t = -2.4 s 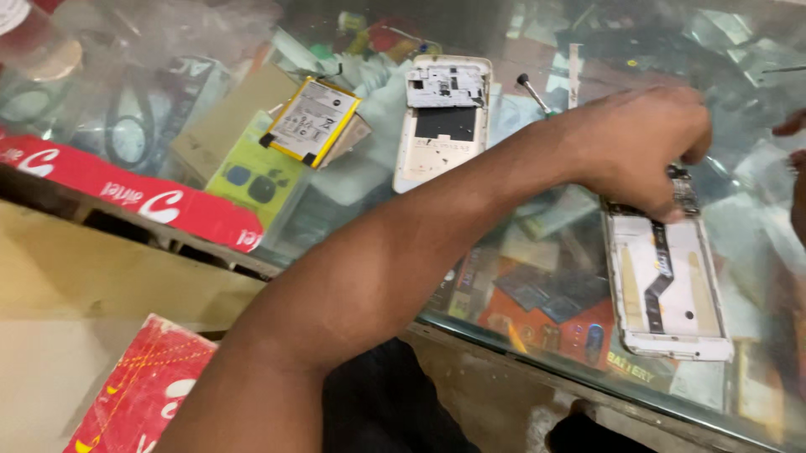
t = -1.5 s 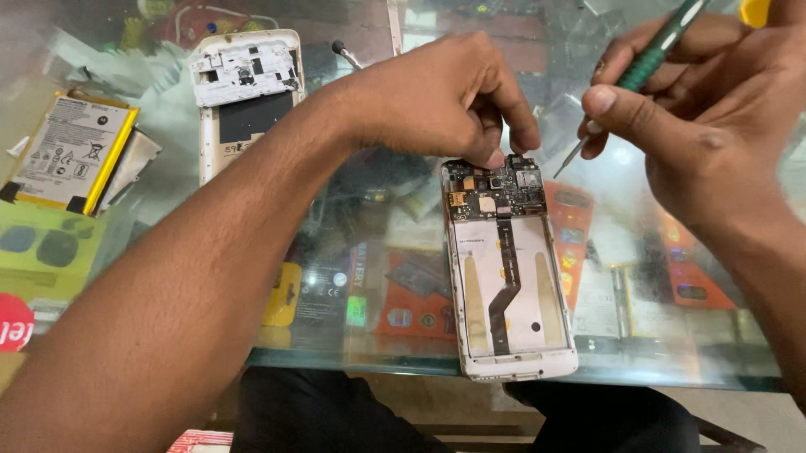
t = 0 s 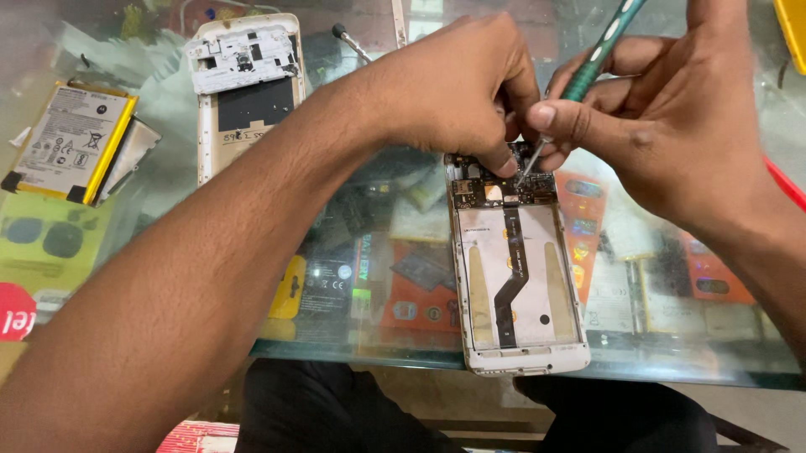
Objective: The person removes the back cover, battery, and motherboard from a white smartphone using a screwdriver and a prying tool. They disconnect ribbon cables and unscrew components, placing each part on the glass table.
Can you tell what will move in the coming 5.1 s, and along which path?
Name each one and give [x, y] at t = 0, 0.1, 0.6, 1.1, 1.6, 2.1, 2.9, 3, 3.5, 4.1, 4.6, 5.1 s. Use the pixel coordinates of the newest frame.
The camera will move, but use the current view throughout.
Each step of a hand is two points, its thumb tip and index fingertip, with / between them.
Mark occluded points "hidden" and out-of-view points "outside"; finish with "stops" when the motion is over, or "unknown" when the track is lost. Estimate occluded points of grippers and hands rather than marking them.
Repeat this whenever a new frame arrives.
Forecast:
black phone motherboard: [504, 181] [504, 181] [504, 181] [504, 181] [504, 181] [504, 181] [507, 175] [510, 173] [515, 160] [520, 133] [521, 135] [531, 116]
green precision screwdriver: [583, 78] [582, 84] [581, 90] [572, 87] [595, 80] [598, 100] [584, 129] [601, 104] [615, 76] [653, 67] [691, 56] [654, 65]
left hand: [503, 169]/[515, 137] [501, 171]/[519, 138] [504, 169]/[508, 136] [500, 163]/[501, 128] [497, 168]/[515, 137] [500, 161]/[524, 136] [480, 203]/[521, 157] [488, 199]/[536, 146] [504, 193]/[558, 104] [508, 176]/[548, 89] [524, 108]/[542, 73] [525, 89]/[536, 44]
right hand: [553, 118]/outside [556, 119]/outside [554, 138]/outside [538, 119]/outside [564, 100]/[595, 28] [613, 142]/[554, 124] [595, 157]/[563, 161] [591, 136]/[570, 133] [577, 121]/[579, 110] [578, 128]/[635, 108] [579, 109]/[659, 95] [574, 103]/[569, 85]

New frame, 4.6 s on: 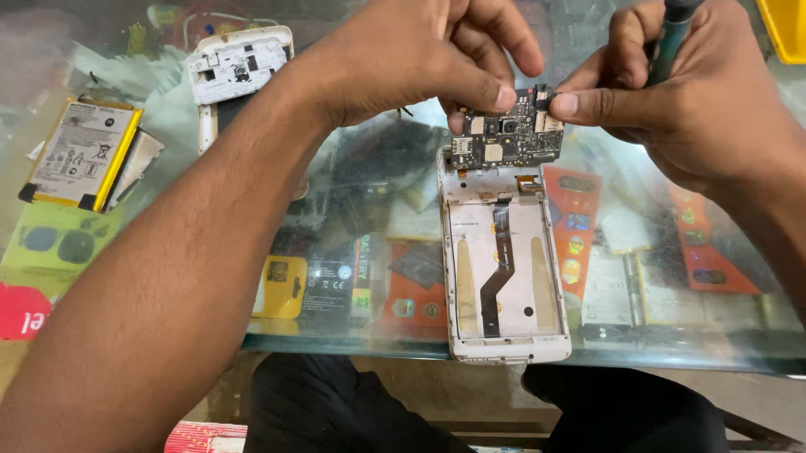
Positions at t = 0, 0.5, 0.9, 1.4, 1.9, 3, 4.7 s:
black phone motherboard: [509, 132] [518, 114] [521, 101] [522, 104] [522, 106] [526, 103] [647, 23]
green precision screwdriver: [667, 50] [634, 60] [640, 53] [630, 58] [625, 58] [639, 50] hidden
left hand: [508, 106]/[525, 72] [509, 88]/[519, 45] [514, 71]/[511, 34] [503, 58]/[501, 36] [494, 61]/[501, 37] [500, 69]/[512, 42] unknown
right hand: [564, 105]/[639, 88] [559, 99]/[554, 83] [561, 91]/[599, 95] [559, 92]/[583, 90] [559, 95]/[590, 91] [564, 90]/[592, 92] [727, 46]/[682, 25]

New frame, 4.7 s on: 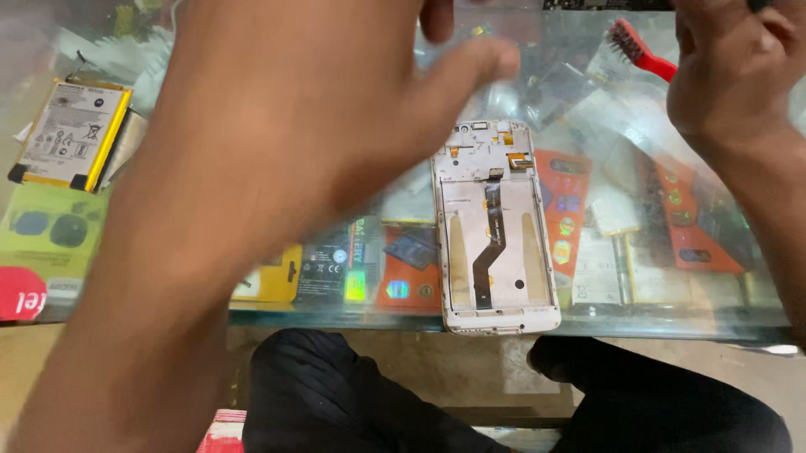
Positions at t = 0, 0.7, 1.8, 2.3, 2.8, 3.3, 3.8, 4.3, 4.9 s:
white smartphone chassis: [494, 226] [665, 124] [655, 79] stops
black phone motherboard: [636, 4] hidden [486, 197] [466, 190] [464, 186] [467, 187] [471, 191] stops
green precision screwdriver: hidden hidden [684, 83] [626, 210] [634, 212] [619, 210] [590, 196] [575, 217] [604, 218]
tiny camera module with copper flex cable: hidden hidden hidden hidden [462, 150] [468, 151] [478, 153] [478, 154] [473, 143]
right hand: [713, 26]/[670, 6] [663, 33]/outside [712, 62]/[628, 91] [567, 217]/[570, 200] [576, 221]/[591, 202] [556, 214]/[569, 189] [531, 207]/[546, 192] [517, 213]/[536, 183] [561, 206]/[581, 183]

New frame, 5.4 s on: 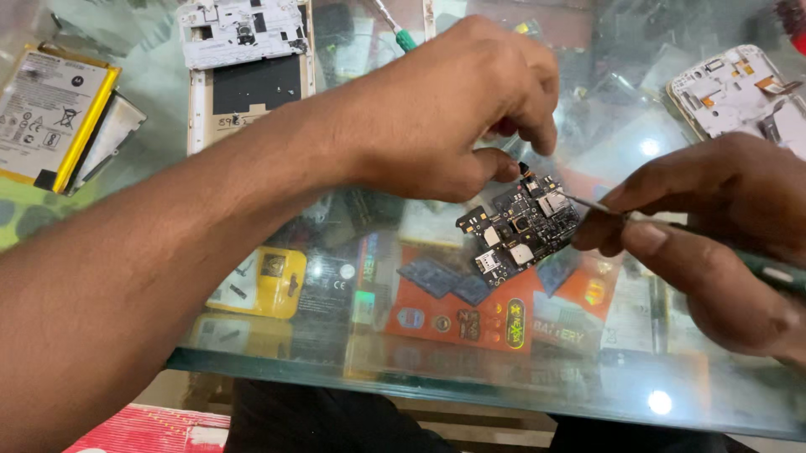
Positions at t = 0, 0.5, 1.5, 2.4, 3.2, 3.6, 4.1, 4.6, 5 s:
green precision screwdriver: [730, 255] [723, 225] [726, 191] [725, 192] [719, 185] [726, 186] [734, 188] [725, 189] [728, 193]
tiny camera module with copper flex cable: [525, 171] [570, 136] [584, 194] [584, 197] [576, 190] [583, 186] [578, 185] [568, 192] [570, 192]
left hand: [506, 167]/[539, 150] [551, 129]/[554, 116] [576, 190]/[564, 192] [578, 196]/[561, 198] [570, 213]/[559, 198] [572, 195]/[564, 190] [576, 188]/[570, 183] [564, 199]/[560, 191] [563, 205]/[555, 190]
right hand: [631, 227]/[633, 202] [594, 196]/[601, 165] [615, 198]/[608, 177] [614, 204]/[608, 176] [611, 190]/[606, 171] [610, 188]/[610, 170] [606, 193]/[622, 167] [599, 195]/[615, 169] [600, 196]/[625, 156]

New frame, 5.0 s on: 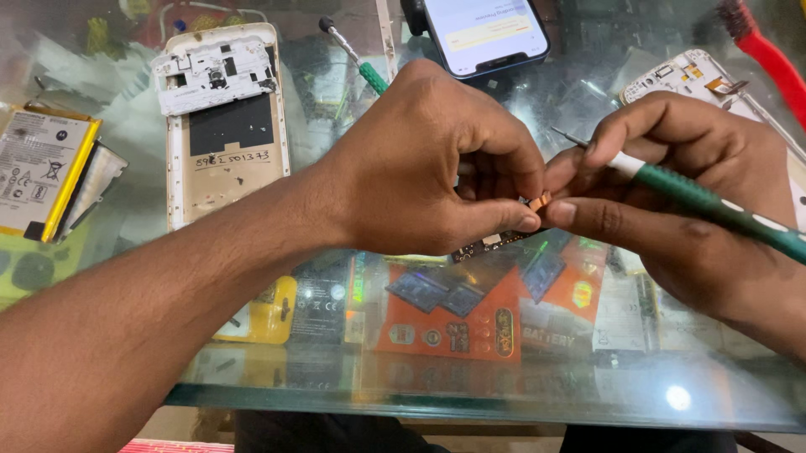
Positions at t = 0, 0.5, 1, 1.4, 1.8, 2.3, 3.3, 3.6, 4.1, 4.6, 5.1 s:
green precision screwdriver: [686, 194] [690, 193] [692, 186] [693, 191] [691, 217] [682, 237] [684, 209] [691, 208] [694, 209] [695, 206] [694, 202]
tiny camera module with copper flex cable: [538, 203] [538, 202] [541, 203] [538, 201] [540, 212] [544, 217] hidden hidden [546, 186] stops
left hand: [531, 216]/[520, 202] [532, 211]/[525, 201] [529, 207]/[521, 198] [531, 205]/[523, 198] [533, 227]/[523, 215] [539, 235]/[523, 226] [537, 188]/[548, 192] [546, 193]/[545, 195] [557, 192]/[548, 189] [552, 183]/[558, 195] [548, 185]/[552, 186]
right hand: [569, 203]/[588, 164] [570, 203]/[591, 163] [575, 208]/[594, 161] [577, 204]/[598, 166] [571, 206]/[603, 172] [569, 221]/[602, 181] [571, 200]/[601, 170] [575, 191]/[602, 172] [577, 191]/[607, 175] [575, 191]/[602, 177] [573, 193]/[595, 177]

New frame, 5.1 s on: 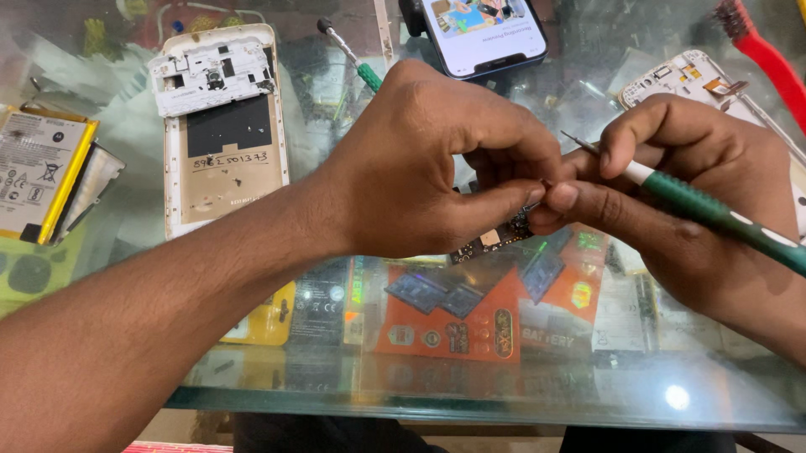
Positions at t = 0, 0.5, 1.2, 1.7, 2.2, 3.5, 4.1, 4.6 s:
green precision screwdriver: [693, 203] [695, 196] [749, 179] [715, 201] [710, 199] [701, 202] stops
tiny camera module with copper flex cable: [545, 185] [540, 185] [534, 182] [533, 184] [528, 189] [528, 188] [528, 189] [532, 180]
left hand: [547, 186]/[551, 186] [526, 193]/[554, 185] [525, 188]/[536, 166] [525, 191]/[534, 168] [519, 178]/[537, 167] [520, 183]/[512, 177] [532, 187]/[519, 181] [525, 174]/[523, 173]
right hand: [572, 194]/[594, 178] [573, 187]/[600, 170] [640, 162]/[596, 135] [604, 192]/[604, 184] [596, 185]/[594, 178] [590, 190]/[596, 183] [588, 192]/[594, 189] [581, 198]/[589, 196]

